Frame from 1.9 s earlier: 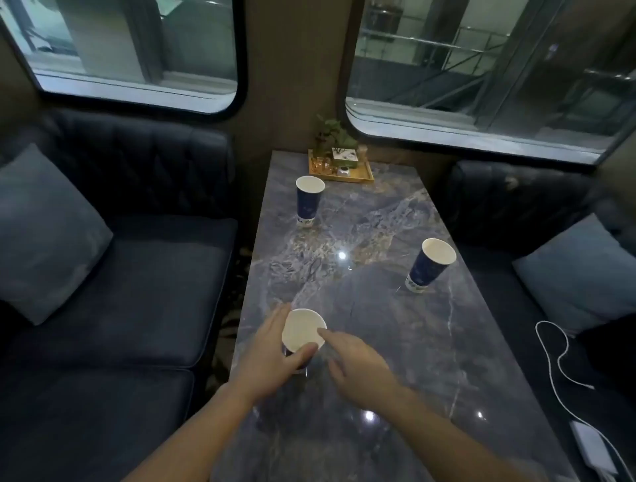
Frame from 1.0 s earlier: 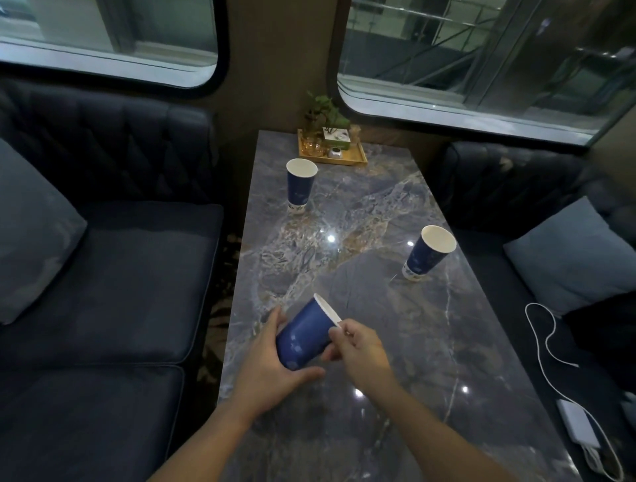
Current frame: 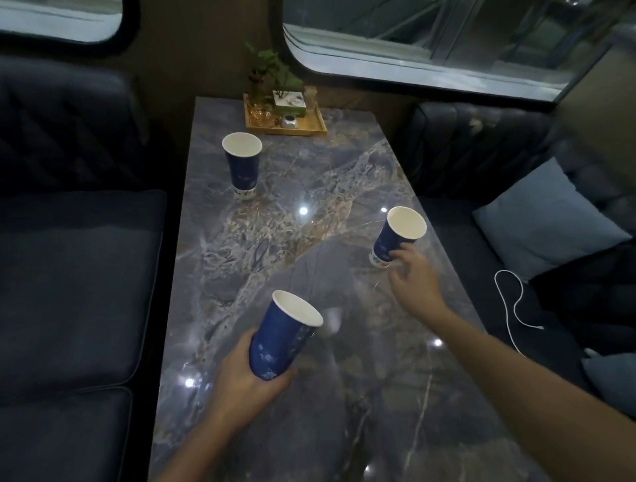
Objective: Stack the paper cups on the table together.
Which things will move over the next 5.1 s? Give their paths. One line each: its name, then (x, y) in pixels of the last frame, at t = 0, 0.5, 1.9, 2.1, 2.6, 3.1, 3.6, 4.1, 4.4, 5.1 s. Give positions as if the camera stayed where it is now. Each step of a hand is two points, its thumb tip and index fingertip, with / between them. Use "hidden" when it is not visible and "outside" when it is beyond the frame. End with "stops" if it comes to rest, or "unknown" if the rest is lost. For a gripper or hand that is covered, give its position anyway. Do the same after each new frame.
blue paper cup: (284, 335) (278, 334) (279, 416) (284, 426) (270, 444) (243, 432) (213, 372) (181, 298) (167, 286) (165, 309)
blue paper cup: (397, 236) (405, 241) (347, 351) (329, 372) (288, 398) (259, 387) (229, 337) (194, 273) (180, 261) (178, 283)
blue paper cup: (242, 162) (242, 162) (242, 162) (242, 162) (242, 162) (242, 162) (242, 162) (242, 162) (242, 162) (249, 187)
left hand: (289, 376)/(275, 340) (288, 372)/(269, 336) outside/(262, 423) outside/(272, 430) outside/(266, 433) outside/(242, 426) (231, 421)/(205, 365) (200, 331)/(175, 298) (187, 316)/(159, 283) (185, 342)/(156, 307)
right hand: (393, 271)/(388, 259) (407, 256)/(393, 252) (397, 347)/(386, 311) (360, 376)/(347, 367) (300, 420)/(291, 428) (264, 407)/(256, 419) (245, 350)/(217, 347) (243, 238)/(234, 220) (242, 187)/(238, 157) (247, 182)/(246, 183)

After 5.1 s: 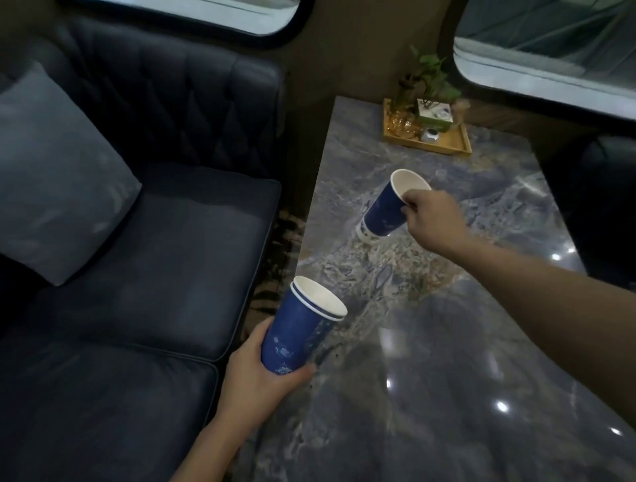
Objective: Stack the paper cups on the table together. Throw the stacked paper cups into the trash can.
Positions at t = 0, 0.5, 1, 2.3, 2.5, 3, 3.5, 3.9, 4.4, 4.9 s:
blue paper cup: (299, 329) (316, 409) outside outside outside outside outside hidden hidden hidden
blue paper cup: (315, 302) (339, 377) outside outside outside outside outside hidden hidden hidden
blue paper cup: (391, 207) (430, 240) (489, 360) outside outside outside outside hidden hidden hidden
left hand: (313, 372)/(293, 325) (336, 481)/(308, 400) outside outside outside outside outside unknown
right hand: (405, 206)/(401, 206) (464, 254)/(463, 263) (607, 426)/(590, 417) outside outside outside outside unknown

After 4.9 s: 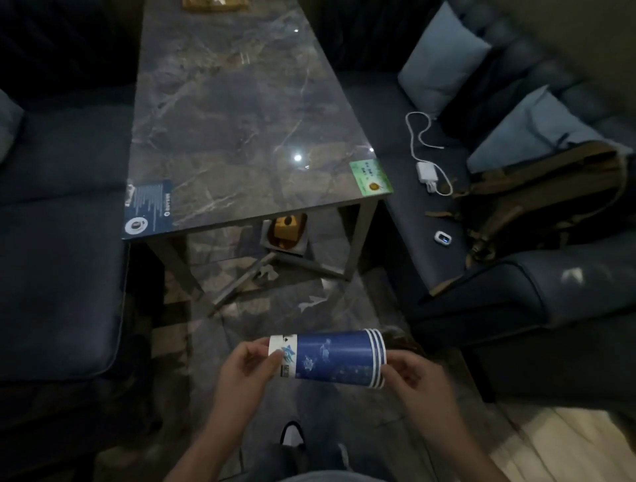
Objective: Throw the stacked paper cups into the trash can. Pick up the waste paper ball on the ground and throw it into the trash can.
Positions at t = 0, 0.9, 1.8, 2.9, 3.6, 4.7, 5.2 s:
blue paper cup: (325, 357) (467, 383) (426, 346) (395, 349) (383, 340) hidden hidden
blue paper cup: (376, 358) (520, 405) (456, 361) (412, 356) (396, 343) hidden hidden
blue paper cup: (382, 358) (527, 408) (460, 362) (415, 356) (398, 343) hidden hidden
left hand: (277, 356)/(272, 361) (416, 370)/(420, 361) (395, 332)/(398, 329) (381, 348)/(378, 344) (342, 341)/(342, 350) (260, 353)/(259, 352) (267, 353)/(268, 352)
right hand: (381, 370)/(375, 361) (520, 418)/(515, 405) (457, 381)/(449, 373) (415, 371)/(412, 366) (389, 366)/(388, 370) (297, 331)/(297, 325) (302, 312)/(302, 307)

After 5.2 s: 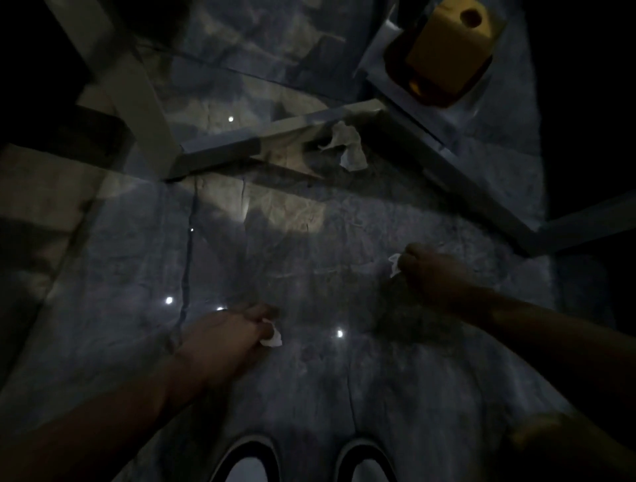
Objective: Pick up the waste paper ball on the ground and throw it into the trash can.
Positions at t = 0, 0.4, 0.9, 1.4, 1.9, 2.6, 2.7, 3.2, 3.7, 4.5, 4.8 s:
small crumpled white tissue: (271, 335) (284, 253) (304, 124) (311, 168) (318, 186) (322, 187) (318, 190) (291, 195) (291, 202) (301, 180) (317, 173)
long twisted white tissue: (396, 264) (397, 265) (452, 171) (411, 216) (365, 182) (329, 170) (323, 173) (295, 183) (293, 191) (306, 167) (323, 160)
crumpled white tissue: (347, 145) (347, 145) (347, 145) (347, 145) (347, 145) (347, 145) (347, 145) (347, 145) (347, 145) (374, 172) (399, 158)
right hand: (401, 283)/(401, 268) (403, 275)/(400, 268) (433, 133)/(427, 128) (409, 189)/(405, 191) (379, 161)/(386, 149) (352, 187)/(328, 188) (351, 197)/(319, 197) (353, 181)/(345, 159) (330, 163)/(335, 153) (389, 134)/(381, 153) (395, 164)/(384, 174)

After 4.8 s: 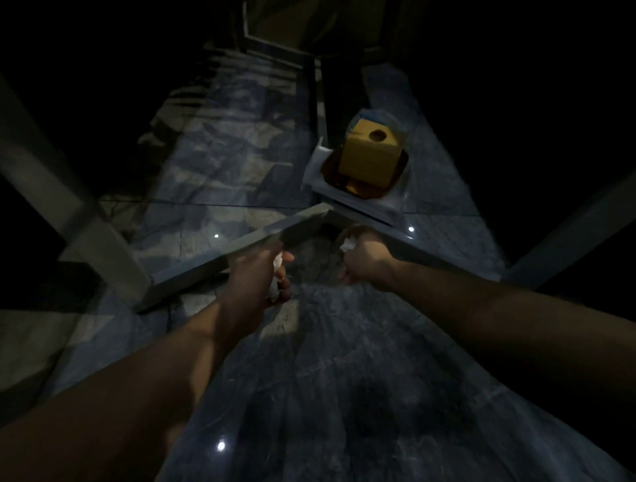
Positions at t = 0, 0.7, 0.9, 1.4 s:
small crumpled white tissue: (275, 275) (333, 315) (381, 349) outside
long twisted white tissue: (278, 262) (338, 299) (386, 328) outside
crumpled white tissue: (348, 245) (417, 335) outside hidden
left hand: (281, 243)/(292, 256) (288, 312)/(299, 338) (386, 291)/(418, 321) outside
right hand: (345, 252)/(337, 262) (379, 326)/(383, 354) (561, 328)/(628, 370) unknown

